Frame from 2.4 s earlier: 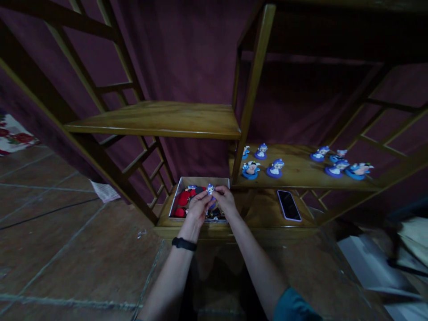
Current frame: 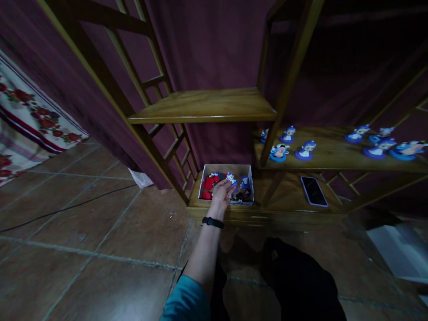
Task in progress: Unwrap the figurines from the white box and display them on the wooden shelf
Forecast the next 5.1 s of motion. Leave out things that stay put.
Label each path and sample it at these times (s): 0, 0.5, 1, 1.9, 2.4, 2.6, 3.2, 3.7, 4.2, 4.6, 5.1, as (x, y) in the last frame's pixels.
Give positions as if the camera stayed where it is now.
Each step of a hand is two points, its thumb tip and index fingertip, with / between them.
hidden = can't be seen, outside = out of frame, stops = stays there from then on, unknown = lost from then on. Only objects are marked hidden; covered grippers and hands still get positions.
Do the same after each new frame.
purple and white figurine: (231, 180) (231, 179) (235, 181) (242, 180) (240, 180) (239, 180) (234, 180) (233, 179) (238, 179) stops
left hand: (232, 182)/(229, 181) (233, 183)/(231, 181) (235, 182)/(232, 180) (242, 184)/(240, 180) (238, 180)/(237, 179) (238, 181)/(237, 181) (235, 182)/(235, 179) (235, 181)/(236, 176) (238, 180)/(237, 177) stops

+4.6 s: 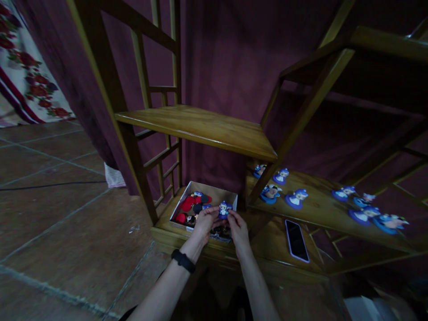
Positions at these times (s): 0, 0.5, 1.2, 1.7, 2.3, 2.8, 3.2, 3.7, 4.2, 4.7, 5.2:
left hand: (221, 211)/(222, 209) (223, 212)/(223, 211) (225, 214)/(223, 213) (226, 215)/(223, 213) (225, 215)/(225, 213) (228, 215)/(229, 215) (227, 217)/(229, 216) stops

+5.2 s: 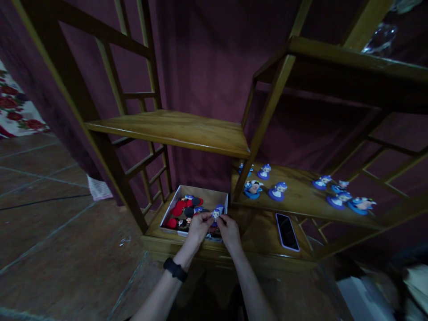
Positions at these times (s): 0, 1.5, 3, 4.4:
purple and white figurine: (217, 214) (262, 303) outside (244, 294)
left hand: (218, 218)/(218, 217) outside/(256, 295) unknown
right hand: (218, 219)/(215, 217) (292, 318)/(268, 290) outside outside/(251, 293)

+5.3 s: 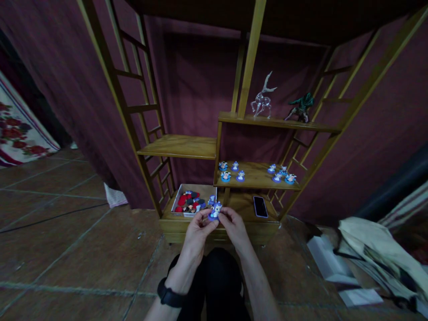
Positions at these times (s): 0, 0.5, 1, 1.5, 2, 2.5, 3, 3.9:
purple and white figurine: (215, 211) (216, 211) (221, 208) (222, 206) (236, 203) (248, 198) (248, 196) (238, 194)
left hand: (217, 221)/(212, 211) (215, 221)/(212, 208) (215, 221)/(220, 207) (222, 214)/(219, 204) (238, 211)/(234, 203) (251, 206)/(246, 198) (250, 203)/(246, 197) (241, 200)/(235, 195)
right hand: (219, 214)/(216, 211) (222, 213)/(221, 202) (221, 211)/(222, 200) (227, 206)/(225, 200) (236, 205)/(236, 199) (248, 201)/(247, 194) (248, 199)/(246, 193) (243, 165)/(243, 162)

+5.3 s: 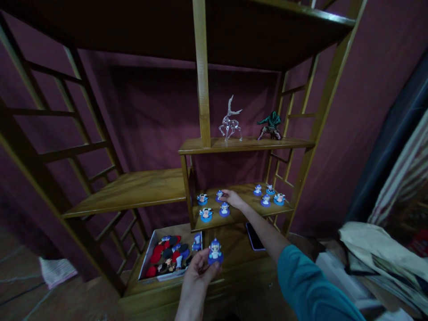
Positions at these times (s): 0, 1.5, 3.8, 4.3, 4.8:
purple and white figurine: (215, 251) (236, 231) (234, 193) stops
left hand: (219, 261)/(212, 251) (242, 244)/(234, 235) unknown
right hand: (220, 199)/(218, 194) (238, 239)/(232, 224) (233, 199)/(233, 190) stops

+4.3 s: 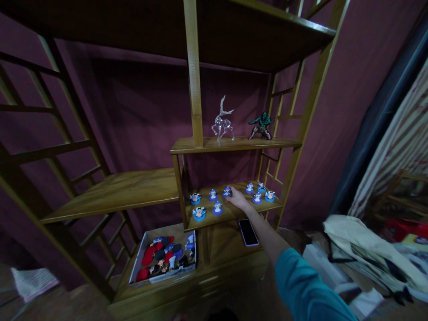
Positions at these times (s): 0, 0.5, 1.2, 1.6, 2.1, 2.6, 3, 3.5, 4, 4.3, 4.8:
purple and white figurine: (179, 253) (179, 253) (179, 253) (179, 253) (175, 251) (179, 250) (172, 248) (167, 248) (154, 249) stops
right hand: (226, 198)/(227, 188) (228, 199)/(228, 188) (198, 276)/(194, 280) (174, 250)/(168, 248) (169, 252)/(165, 248) (166, 252)/(167, 251) (173, 241)/(171, 242) (180, 241)/(179, 239) unknown

